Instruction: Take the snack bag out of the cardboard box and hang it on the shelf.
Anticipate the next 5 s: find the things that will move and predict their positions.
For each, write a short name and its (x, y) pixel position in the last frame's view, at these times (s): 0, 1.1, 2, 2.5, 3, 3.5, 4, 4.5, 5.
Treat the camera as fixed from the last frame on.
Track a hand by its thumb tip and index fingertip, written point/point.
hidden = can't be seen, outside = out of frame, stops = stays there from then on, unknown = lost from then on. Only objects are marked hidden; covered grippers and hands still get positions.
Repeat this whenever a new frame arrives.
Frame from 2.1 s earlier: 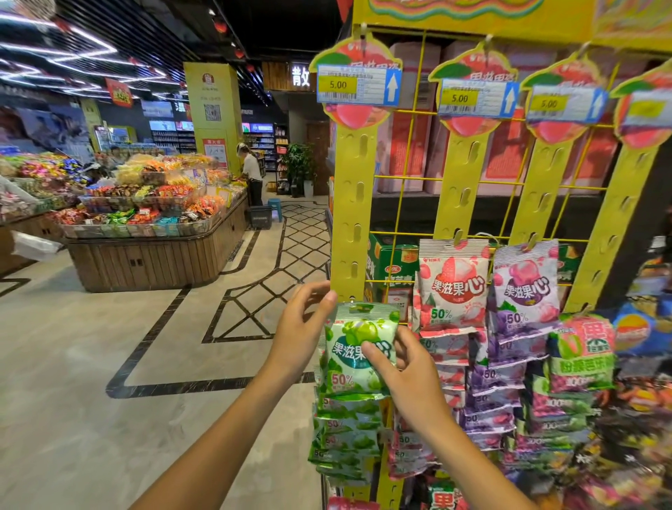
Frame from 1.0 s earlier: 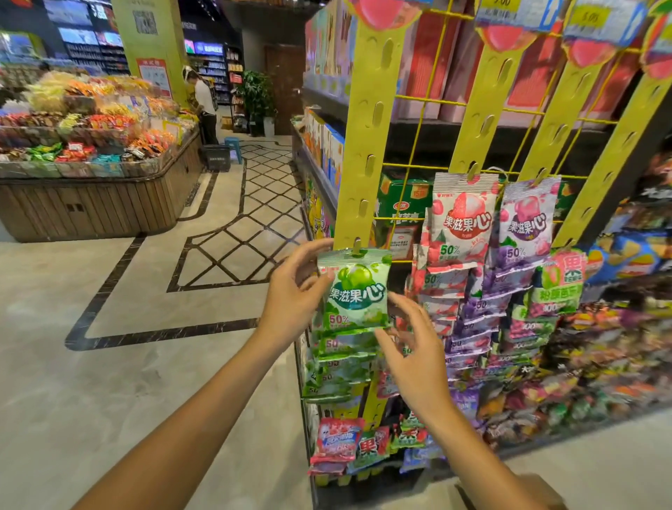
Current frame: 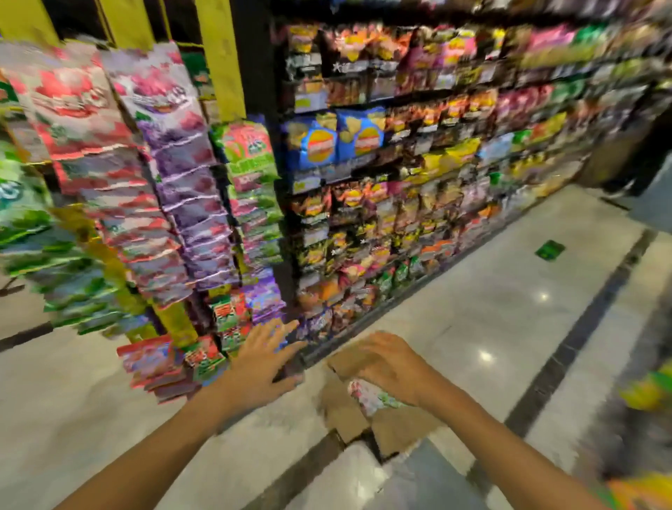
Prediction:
pink peach candy bag: hidden (369, 343) (360, 404) (366, 378) (349, 393) (343, 401) (353, 378) (368, 315) (382, 302)
pink peach candy bag: hidden (358, 390) (358, 390) (358, 390) (358, 390) (358, 391) (374, 359) (399, 301) (412, 272)
left hand: (304, 375)/(298, 354) (352, 358)/(348, 363) (353, 423)/(348, 412) (367, 392)/(360, 374) (350, 391)/(344, 389) (346, 399)/(341, 396) (357, 377)/(354, 373) (372, 311)/(368, 312) (390, 292)/(385, 295)
right hand: (356, 368)/(353, 352) (406, 339)/(415, 347) (368, 410)/(372, 412) (369, 382)/(373, 384) (373, 381)/(373, 383) (360, 397)/(365, 399) (379, 362)/(381, 361) (405, 291)/(401, 290) (414, 264)/(406, 269)

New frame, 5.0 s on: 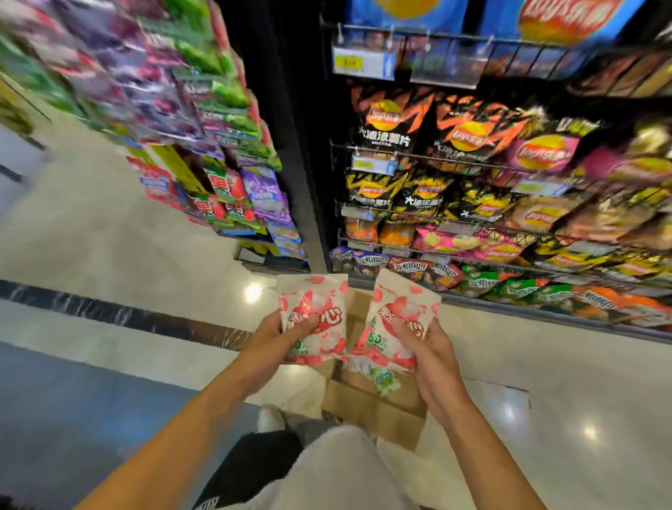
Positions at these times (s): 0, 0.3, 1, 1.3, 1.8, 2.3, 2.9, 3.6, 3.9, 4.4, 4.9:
pink peach candy bag: (314, 318) (228, 323) outside outside outside outside outside outside outside hidden hidden
pink peach candy bag: (398, 321) (325, 317) outside outside outside outside outside outside outside stops
left hand: (317, 321)/(320, 315) (222, 329)/(231, 319) outside outside outside outside unknown
right hand: (391, 320)/(399, 308) (302, 337)/(321, 309) outside outside outside outside unknown

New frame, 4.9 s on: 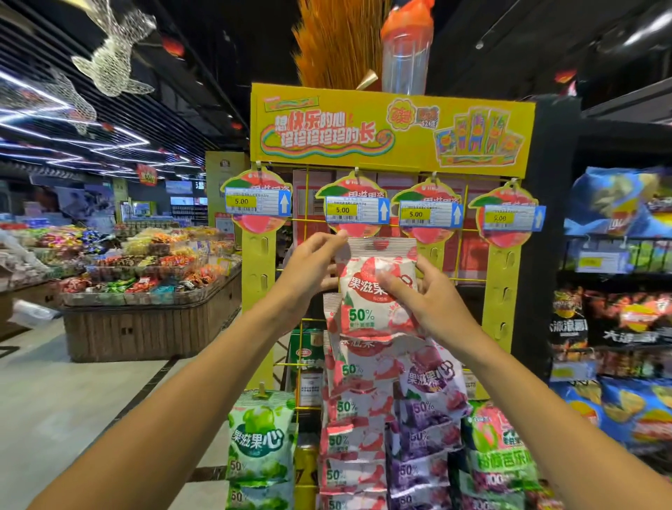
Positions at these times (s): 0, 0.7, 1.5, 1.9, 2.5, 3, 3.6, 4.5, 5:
pink peach candy bag: (378, 291) (362, 294) (355, 293) stops
left hand: (347, 232)/(351, 248) (351, 270)/(343, 241) (341, 396)/(355, 348) outside outside outside outside outside outside
right hand: (383, 278)/(385, 261) (363, 283)/(386, 259) (417, 425)/(416, 372) outside unknown

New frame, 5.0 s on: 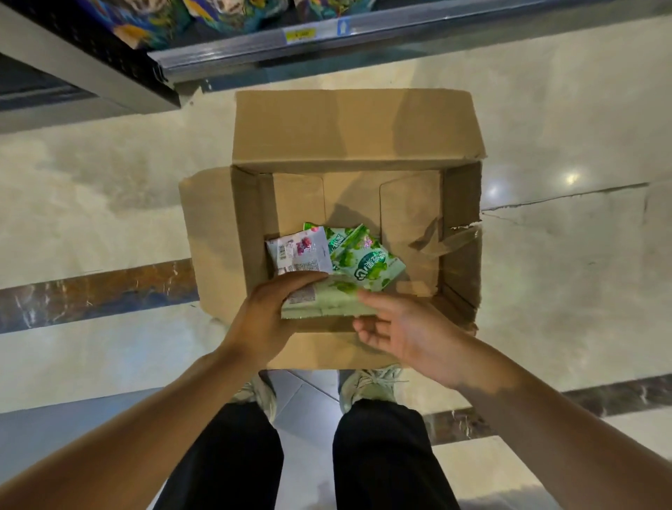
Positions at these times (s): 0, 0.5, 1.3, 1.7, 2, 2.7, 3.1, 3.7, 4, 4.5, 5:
green grape candy bag: (326, 298) (297, 275) (298, 281) (249, 304) hidden hidden hidden hidden hidden hidden hidden
green grape candy bag: (371, 264) (369, 265) (395, 262) (442, 304) hidden hidden hidden hidden hidden hidden hidden
left hand: (307, 311)/(325, 276) (298, 287)/(294, 273) (303, 295)/(299, 288) (268, 333)/(269, 312) unknown
right hand: (355, 297)/(344, 303) (389, 277)/(400, 267) (405, 252)/(411, 252) (476, 291)/(457, 277) unknown

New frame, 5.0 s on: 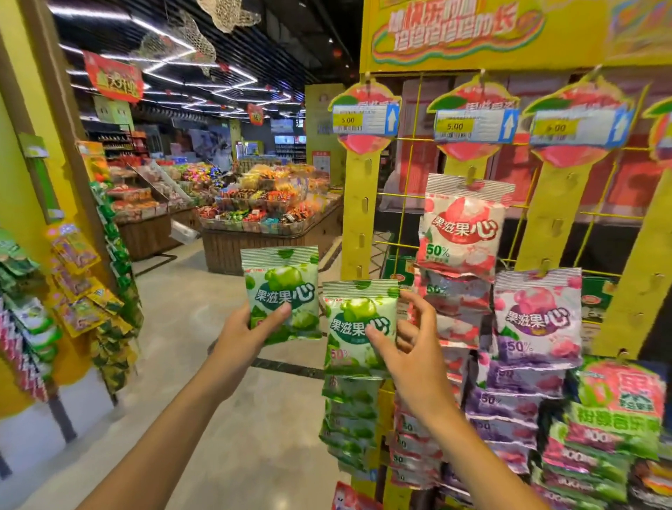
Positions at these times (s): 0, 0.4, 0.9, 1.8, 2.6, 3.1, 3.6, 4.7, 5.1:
green grape candy bag: (281, 293) (282, 261) (290, 269) (319, 287) (349, 262) (342, 280) (346, 275) hidden hidden
green grape candy bag: (359, 328) (352, 294) (357, 313) (350, 337) (350, 337) (350, 337) (350, 337) hidden hidden
left hand: (288, 306)/(290, 298) (288, 272)/(294, 271) (297, 283)/(302, 280) (323, 309)/(335, 298) (339, 230)/(342, 230) (337, 252)/(340, 227) (346, 331)/(364, 297) outside outside
right hand: (366, 331)/(396, 294) (348, 295)/(373, 270) (350, 312)/(374, 291) (325, 299)/(344, 276) (356, 263)/(385, 240) (355, 291)/(383, 265) (412, 386)/(419, 350) unknown

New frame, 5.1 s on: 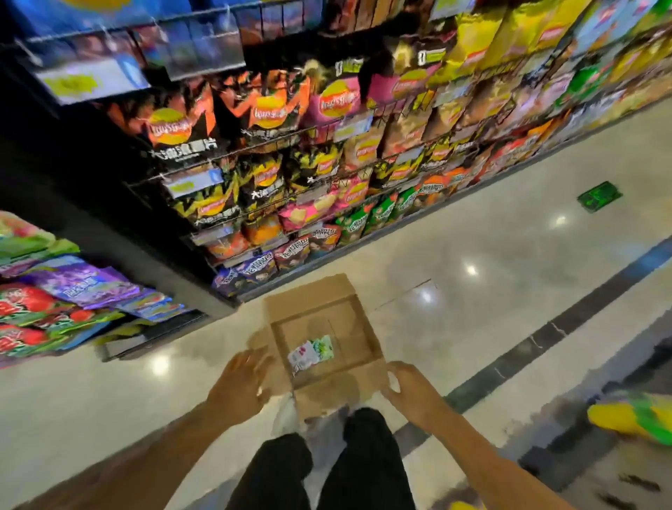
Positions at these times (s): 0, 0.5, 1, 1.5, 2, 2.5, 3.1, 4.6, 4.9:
green grape candy bag: (322, 348) (322, 348) (322, 348) (321, 345) (336, 333) (343, 337) (347, 327) outside hidden
purple grape candy bag: (303, 356) (303, 356) (303, 356) (303, 356) (302, 356) (303, 355) (306, 338) outside hidden
left hand: (270, 390)/(260, 384) (306, 386)/(298, 369) (307, 377)/(305, 363) (307, 376)/(306, 363) (310, 365)/(303, 348) (298, 367)/(303, 349) (308, 337)/(306, 332) unknown
right hand: (384, 392)/(384, 385) (354, 364)/(351, 360) (332, 357)/(334, 352) (328, 352)/(331, 352) (334, 331)/(344, 333) (339, 342)/(345, 338) (348, 329)/(348, 326) outside unknown

